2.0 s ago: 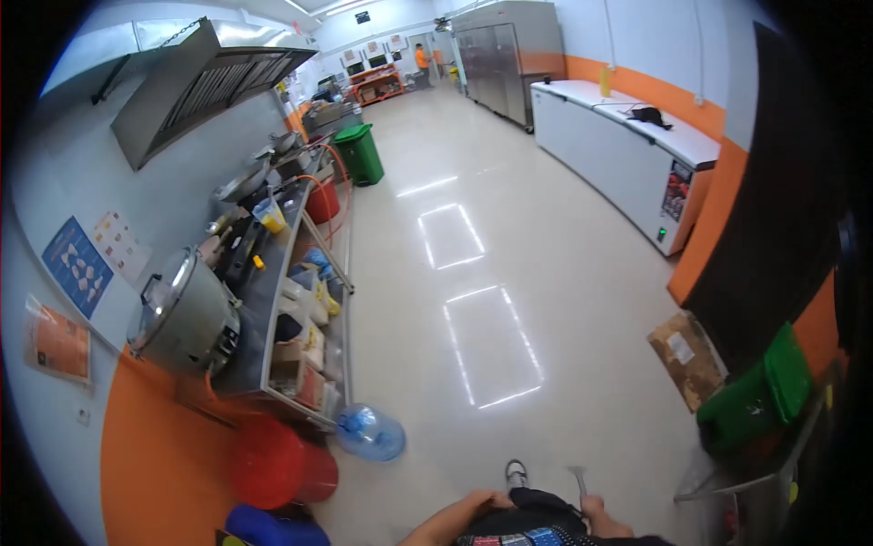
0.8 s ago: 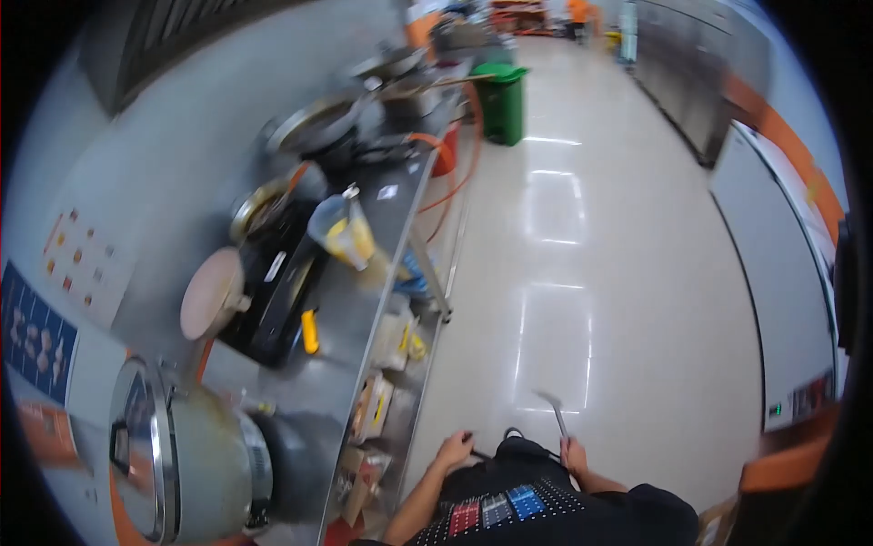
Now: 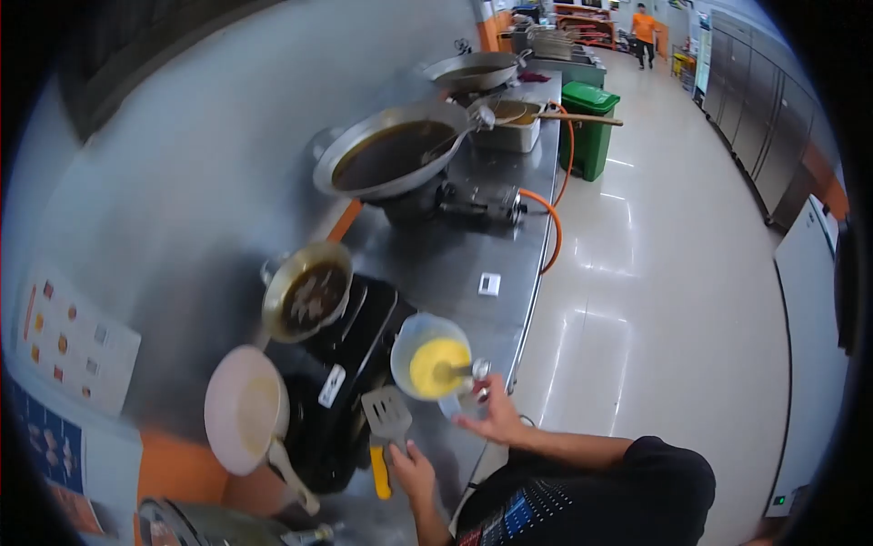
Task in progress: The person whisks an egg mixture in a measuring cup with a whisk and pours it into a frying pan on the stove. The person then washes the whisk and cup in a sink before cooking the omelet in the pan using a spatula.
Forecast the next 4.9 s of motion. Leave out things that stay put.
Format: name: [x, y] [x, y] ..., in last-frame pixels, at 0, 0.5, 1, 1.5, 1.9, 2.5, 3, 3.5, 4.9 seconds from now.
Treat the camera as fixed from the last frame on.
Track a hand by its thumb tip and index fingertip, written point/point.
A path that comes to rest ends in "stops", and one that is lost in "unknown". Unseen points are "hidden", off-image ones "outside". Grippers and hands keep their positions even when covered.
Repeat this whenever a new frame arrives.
clear plastic measuring cup: [432, 359] [436, 356] [447, 352] [446, 332] [434, 353] [421, 359] [425, 366] [427, 368] [419, 368]
metal whisk: [462, 370] [476, 353] [484, 327] [476, 315] [466, 318] [435, 335] [448, 345] [461, 347] [435, 337]
left hand: [412, 443]/[401, 441] [429, 408]/[424, 401] [464, 343]/[438, 320] [501, 395]/[487, 385] [491, 365]/[500, 369] [469, 382]/[484, 399] [485, 395]/[483, 388] [470, 384]/[484, 394] [458, 377]/[475, 385]
right hand: [461, 418]/[476, 380] [478, 376]/[473, 367] [490, 358]/[491, 354] [462, 328]/[475, 334] [476, 294]/[488, 317] [450, 314]/[460, 332] [445, 330]/[452, 348] [447, 320]/[460, 342] [433, 326]/[441, 340]

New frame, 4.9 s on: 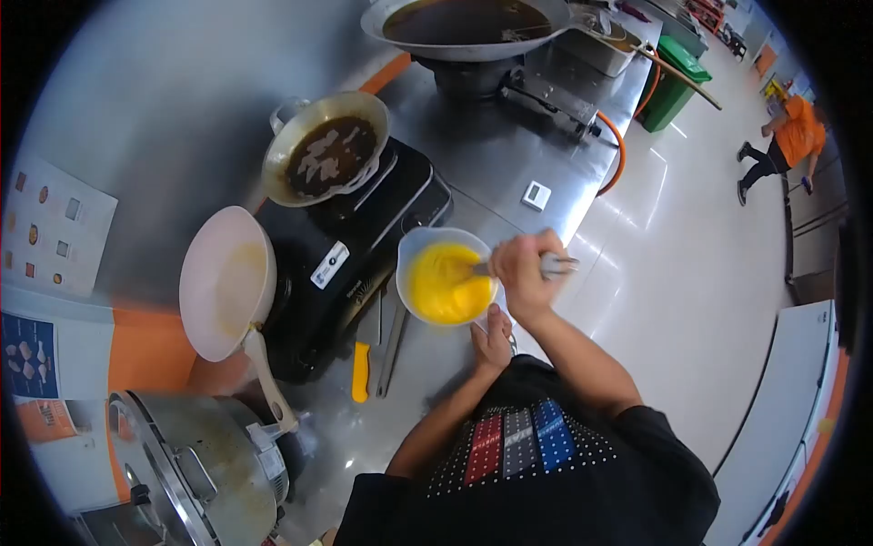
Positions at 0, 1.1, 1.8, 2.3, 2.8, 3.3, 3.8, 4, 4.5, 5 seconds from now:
metal whisk: [502, 269] [452, 314] [456, 318] [460, 330] [462, 327] [461, 328] [461, 331] [464, 328] [457, 317] [371, 292]
pink frying pan: [228, 284] [228, 284] [228, 284] [214, 273] [209, 277] [214, 287] [224, 276] stops
left hand: [488, 302]/[502, 315] [470, 325]/[453, 302] [458, 331]/[455, 308] [471, 348]/[460, 321] [481, 349]/[459, 314] [461, 334]/[457, 319] [459, 335]/[456, 326] [464, 332]/[461, 323] [462, 330]/[461, 307] [395, 303]/[387, 286]
right hand: [496, 248]/[499, 268] [518, 325]/[529, 289] [381, 438]/[378, 413] [226, 378]/[233, 385] [229, 390]/[236, 398] [233, 415]/[246, 417] [243, 396]/[253, 395] [244, 397]/[252, 397] [436, 446]/[428, 438] [471, 326]/[478, 319]

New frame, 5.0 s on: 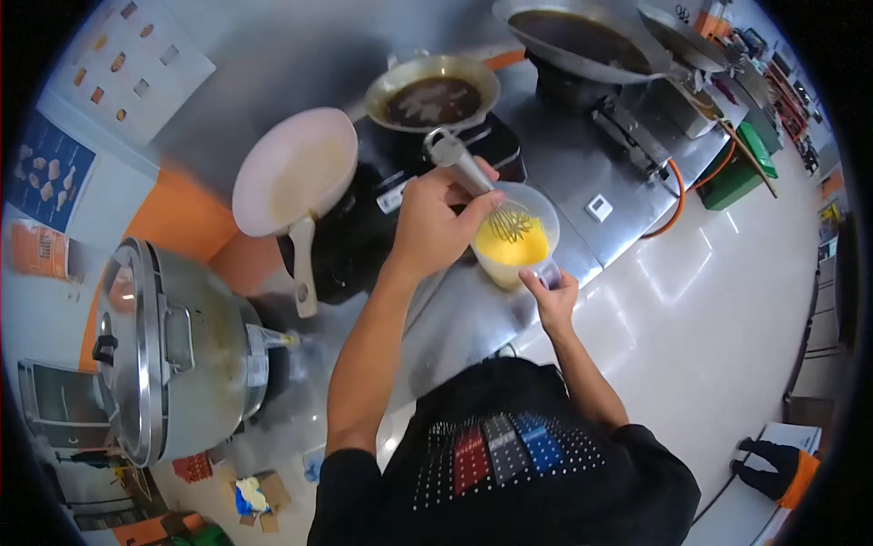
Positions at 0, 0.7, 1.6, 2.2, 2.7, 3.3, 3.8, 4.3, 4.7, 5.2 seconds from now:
clear plastic measuring cup: [514, 235] [349, 123] [334, 136] [342, 134] [347, 128] [334, 125] [319, 94] [297, 108] [287, 103] [220, 47]
metal whisk: [477, 184] [117, 110] [175, 160] [191, 164] [193, 168] [196, 171] [199, 175] [198, 180] [193, 187] [167, 189]
left hand: [494, 201]/[493, 184] [107, 95]/[113, 81] [176, 150]/[169, 140] [191, 155]/[185, 145] [195, 160]/[189, 151] [198, 164]/[192, 155] [201, 167]/[195, 159] [199, 174]/[192, 166] [194, 181]/[187, 172] [170, 182]/[160, 175]
right hand: [524, 280]/[530, 279] [333, 110]/[357, 93] [285, 133]/[326, 86] [300, 130]/[325, 103] [304, 136]/[317, 100] [301, 143]/[310, 115] [314, 146]/[311, 132] [308, 152]/[308, 148] [302, 144]/[303, 140] [246, 81]/[238, 81]

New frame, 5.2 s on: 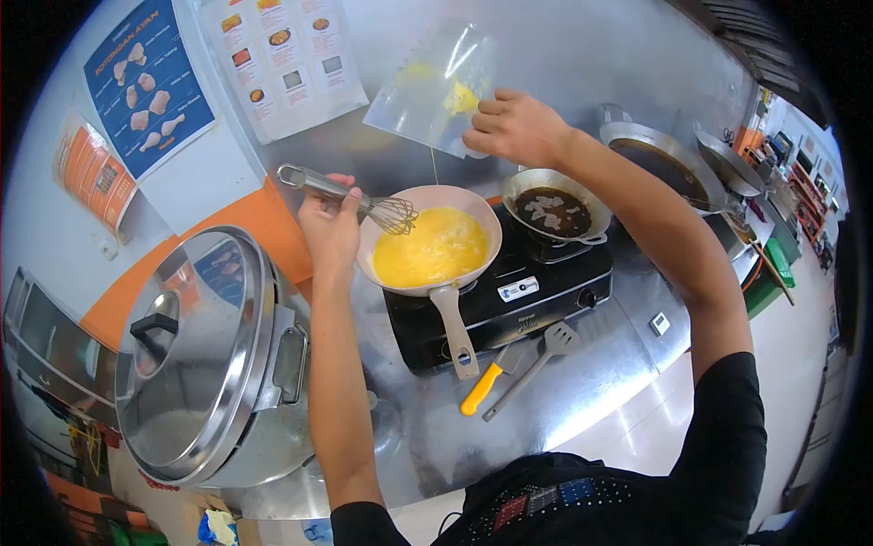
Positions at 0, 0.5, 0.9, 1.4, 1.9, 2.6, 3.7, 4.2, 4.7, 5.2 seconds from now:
clear plastic measuring cup: [434, 90] [419, 76] [461, 164] [455, 164] [447, 180] [459, 176] outside outside hidden hidden
metal whisk: [351, 199] [341, 202] [347, 223] [346, 236] [347, 242] [354, 245] hidden hidden hidden hidden
left hand: [357, 194]/[348, 180] [346, 198]/[333, 185] [354, 216]/[341, 205] [355, 227]/[341, 215] [354, 233]/[341, 223] [361, 237]/[346, 227] outside unknown
right hand: [488, 143]/[486, 139] [475, 142]/[472, 138] [484, 220]/[483, 216] [475, 223]/[476, 220] [474, 236]/[478, 234] [477, 233]/[479, 230] outside outside unknown

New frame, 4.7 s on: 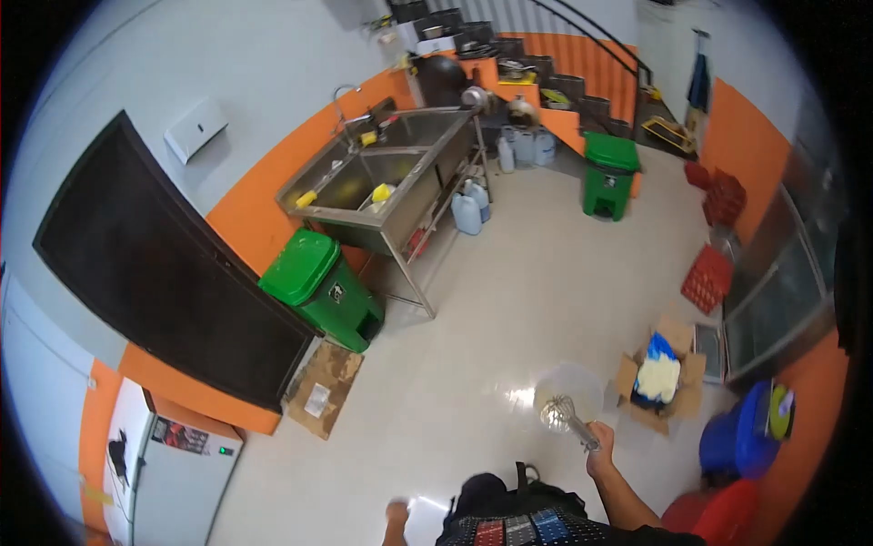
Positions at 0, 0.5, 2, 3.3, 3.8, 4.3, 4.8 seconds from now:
clear plastic measuring cup: [570, 400] [435, 174] [355, 185] [367, 174] stops
metal whisk: [573, 423] [447, 194] [363, 188] stops
black faucet spray head on flexible hose: [375, 126] [375, 126] [375, 126] [375, 126] [375, 126] [375, 126] [356, 138]
left hand: [409, 495]/[409, 495] [402, 413]/[399, 417] [424, 230]/[426, 238] [374, 217]/[374, 224] [391, 224]/[390, 228] [408, 233]/[408, 239] [426, 251]/[425, 255]
right hand: [588, 425]/[584, 436] [454, 188]/[454, 198] [357, 177]/[360, 178] [365, 164]/[363, 156] [352, 149]/[348, 140] [381, 116]/[383, 117] [351, 131]/[354, 133]

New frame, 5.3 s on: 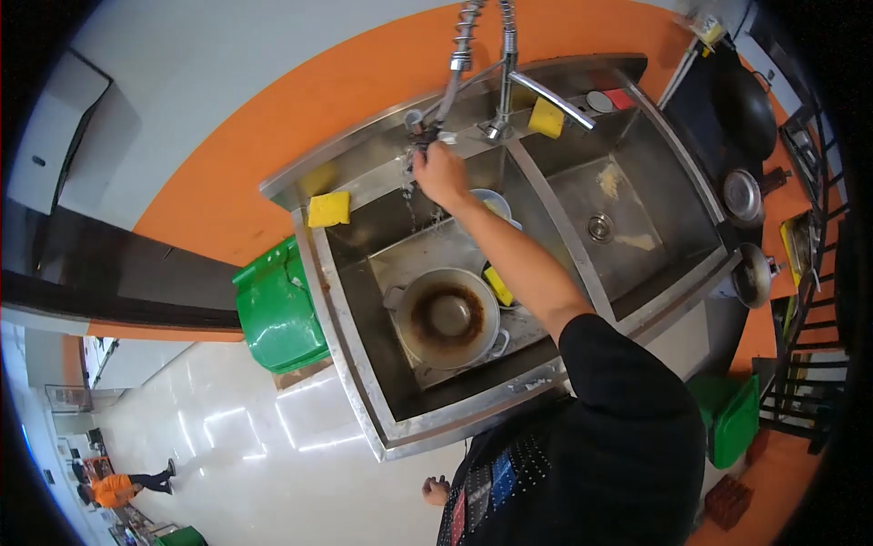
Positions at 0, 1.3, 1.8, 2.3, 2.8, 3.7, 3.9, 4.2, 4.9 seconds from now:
black faucet spray head on flexible hose: [421, 150] [448, 155] [483, 159] [459, 158] [459, 158] [459, 158] [459, 158] [459, 158] hidden
left hand: [431, 479]/[428, 478] [412, 490]/[408, 490] [434, 246]/[438, 242] [465, 190]/[466, 190] [456, 186]/[455, 183] [434, 210]/[439, 223] [418, 265]/[418, 267] [359, 457]/[362, 463] outside
right hand: [421, 154]/[434, 153] [418, 59]/[428, 52] [437, 86]/[443, 81] [486, 204]/[482, 205] [457, 190]/[451, 196] [458, 180]/[452, 182] [460, 192]/[458, 195] [493, 223]/[495, 228] [435, 322]/[443, 318]

